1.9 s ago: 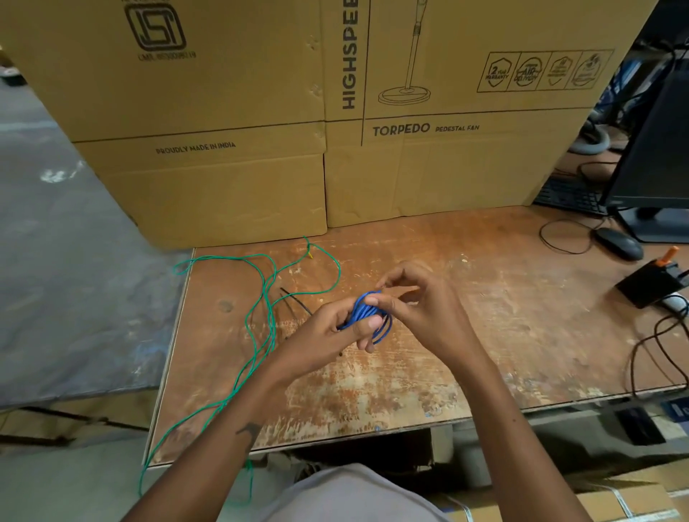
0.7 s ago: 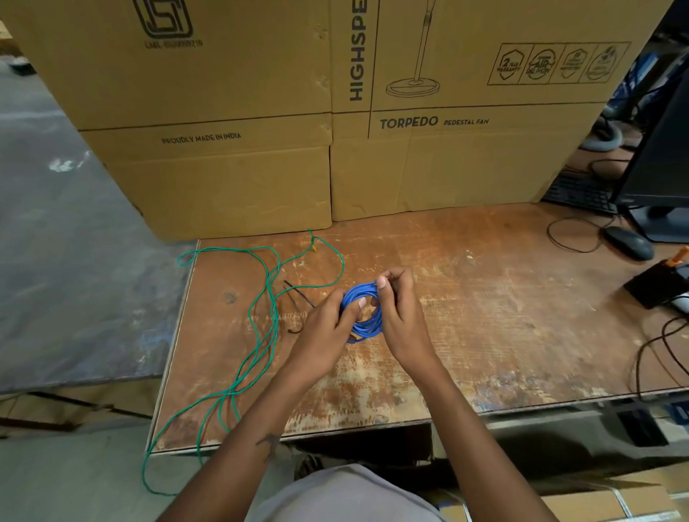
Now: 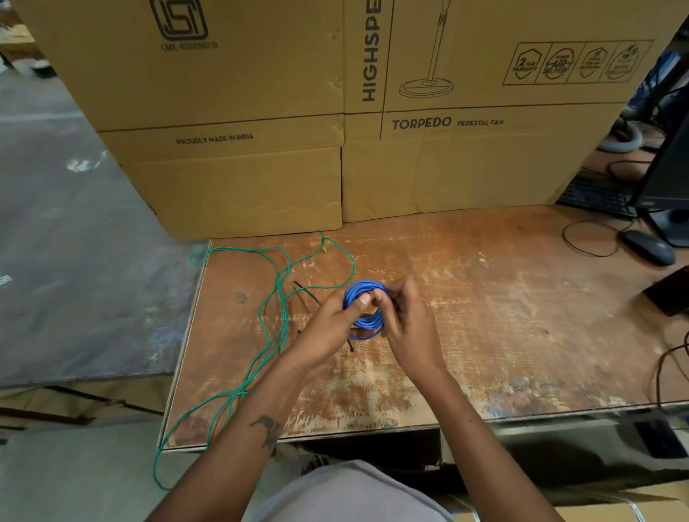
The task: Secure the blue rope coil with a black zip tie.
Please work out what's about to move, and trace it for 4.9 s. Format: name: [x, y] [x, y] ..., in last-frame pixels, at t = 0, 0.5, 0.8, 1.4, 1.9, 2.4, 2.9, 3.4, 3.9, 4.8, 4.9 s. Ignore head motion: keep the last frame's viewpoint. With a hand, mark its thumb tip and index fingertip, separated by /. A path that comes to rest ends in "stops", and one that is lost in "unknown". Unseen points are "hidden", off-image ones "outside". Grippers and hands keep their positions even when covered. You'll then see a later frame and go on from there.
blue rope coil: [366, 308] [334, 329] [321, 344] [311, 346] [312, 340] [329, 306] [352, 306] [367, 303] [371, 295] [376, 302] [375, 302]
black zip tie: [322, 306] [322, 306] [322, 306] [319, 312] [361, 312] [370, 345] [378, 338] [373, 342] [369, 317] [373, 312] [376, 315]
left hand: [366, 297]/[373, 295] [327, 319]/[323, 320] [310, 336]/[302, 344] [306, 334]/[301, 348] [303, 329]/[298, 337] [320, 303]/[312, 302] [340, 305]/[342, 279] [349, 312]/[336, 265] [360, 308]/[346, 259] [361, 288]/[369, 285] [362, 291]/[369, 283]
right hand: [378, 293]/[384, 297] [356, 304]/[347, 314] [346, 305]/[339, 303] [327, 306]/[332, 317] [367, 312]/[357, 305] [368, 342]/[363, 343] [374, 327]/[370, 327] [364, 322]/[363, 313] [362, 308]/[362, 316] [377, 301]/[373, 313] [375, 303]/[370, 312]

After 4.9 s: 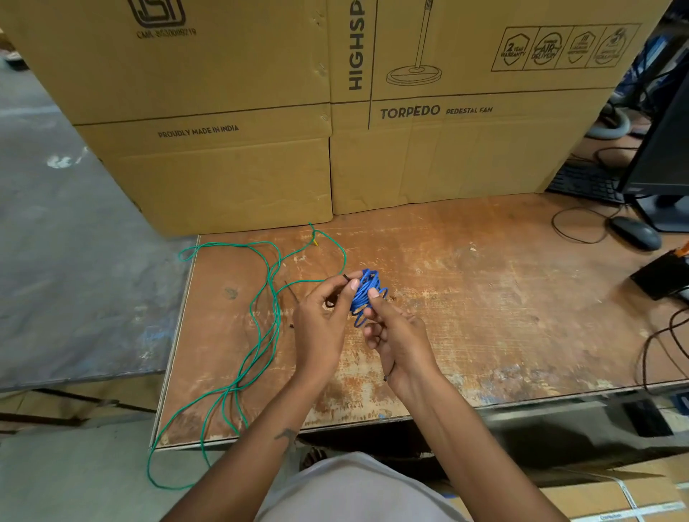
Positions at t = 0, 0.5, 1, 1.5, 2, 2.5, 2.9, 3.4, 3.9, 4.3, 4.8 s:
blue rope coil: [366, 294] [364, 292] [367, 296] [370, 299] [370, 296] [364, 278] [359, 278] [349, 282] [344, 276] [349, 277] [352, 277]
black zip tie: [365, 307] [368, 313] [372, 305] [379, 308] [388, 306] [381, 299] [370, 286] [362, 288] [355, 280] [350, 274] [350, 273]
left hand: [353, 283]/[360, 275] [352, 286]/[359, 277] [359, 289]/[357, 283] [358, 287]/[363, 283] [378, 300]/[380, 278] [370, 285]/[371, 257] [363, 281]/[360, 258] [353, 280]/[352, 259] [342, 272]/[339, 253] [347, 274]/[341, 253] [350, 274]/[347, 256]
right hand: [366, 294]/[362, 304] [368, 294]/[360, 310] [371, 288]/[366, 303] [377, 294]/[370, 304] [380, 284]/[364, 295] [389, 268]/[360, 285] [382, 286]/[365, 289] [371, 294]/[368, 297] [385, 303]/[372, 301] [388, 287]/[376, 276] [391, 285]/[394, 258]

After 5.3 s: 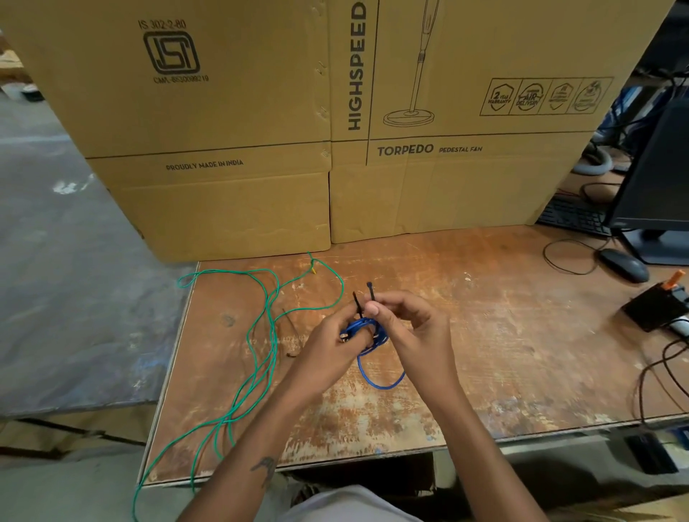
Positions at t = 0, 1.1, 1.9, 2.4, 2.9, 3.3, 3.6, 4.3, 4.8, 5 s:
blue rope coil: [367, 335] [366, 348] [367, 345] [377, 345] [351, 326] [349, 331] [352, 335] [354, 340] stops
black zip tie: [366, 313] [372, 326] [382, 324] [391, 321] [370, 311] [375, 321] stops
left hand: [368, 326]/[381, 305] [376, 342]/[381, 330] [376, 328]/[373, 306] [375, 315]/[389, 313] [351, 306]/[352, 310] [353, 309]/[358, 314] stops
right hand: [371, 308]/[370, 296] [378, 312]/[378, 304] [386, 309]/[384, 306] [388, 309]/[386, 304] [374, 313]/[378, 301] [378, 315]/[382, 303] [381, 315]/[386, 303] [378, 312]/[382, 304] stops

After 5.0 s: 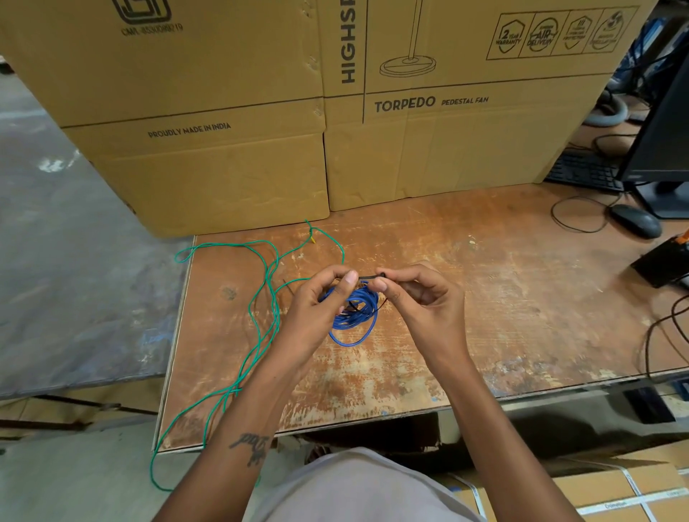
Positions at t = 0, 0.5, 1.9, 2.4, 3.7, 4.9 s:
black zip tie: [378, 291] [377, 297] [377, 296] [376, 295] [366, 296] [354, 289]
left hand: [354, 273]/[362, 280] [352, 278]/[360, 286] [360, 276]/[367, 286] [361, 277]/[365, 286] [364, 279]/[372, 287] [358, 288]/[356, 279]
right hand: [377, 281]/[380, 272] [375, 288]/[381, 280] [377, 288]/[383, 281] [374, 290]/[378, 283] [367, 283]/[375, 285] [367, 294]/[371, 292]

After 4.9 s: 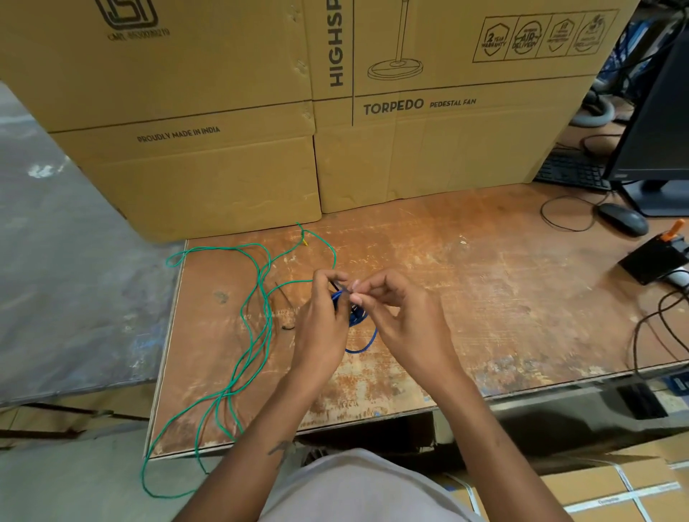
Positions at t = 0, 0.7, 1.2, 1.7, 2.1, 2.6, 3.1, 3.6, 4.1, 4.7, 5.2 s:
blue rope coil: [353, 311] [357, 330] [367, 323] [365, 314] [368, 312] [361, 311] [356, 306] [358, 311] [358, 307] [349, 306] [353, 299]
black zip tie: [344, 291] [344, 299] [357, 285] [361, 273] [344, 264] [362, 280] [356, 277] [373, 291] [372, 342] [361, 296] [379, 318]
left hand: [348, 289]/[346, 280] [352, 286]/[366, 296] [358, 300]/[369, 297] [378, 300]/[363, 281] [372, 294]/[379, 266] [363, 287]/[366, 277] [347, 280]/[355, 264] [352, 288]/[363, 286] [354, 288]/[362, 274] [350, 288]/[353, 276] [359, 281]/[357, 270]
right hand: [356, 295]/[361, 293] [357, 301]/[358, 303] [371, 294]/[375, 297] [376, 283]/[386, 283] [375, 283]/[377, 282] [381, 280]/[376, 277] [396, 273]/[394, 267] [399, 287]/[399, 282] [366, 291]/[367, 265] [353, 291]/[361, 297] [358, 286]/[370, 266]

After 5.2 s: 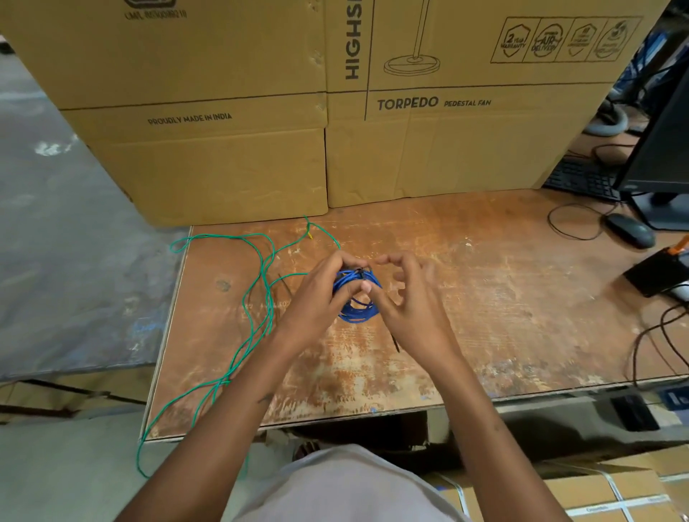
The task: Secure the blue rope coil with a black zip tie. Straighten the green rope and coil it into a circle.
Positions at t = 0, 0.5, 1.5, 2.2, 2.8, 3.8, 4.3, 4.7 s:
blue rope coil: [357, 295] [395, 297] [482, 292] [489, 293] stops
black zip tie: [382, 315] [398, 326] [494, 275] [506, 274] stops
green rope: [262, 314] [262, 314] [262, 314] [262, 314] [262, 314] [252, 293] [245, 300] [247, 302]
left hand: [364, 277]/[362, 267] [383, 290]/[381, 276] [473, 300]/[467, 301] [435, 316]/[434, 307] [281, 319]/[274, 309] [229, 260]/[241, 273] [248, 261]/[260, 257] [252, 263]/[269, 267]
right hand: [363, 282]/[377, 263] [400, 291]/[406, 271] [497, 274]/[487, 272] [541, 302]/[535, 289] [307, 314]/[300, 303] [246, 282]/[249, 275] [271, 267]/[268, 284] [291, 227]/[278, 225]

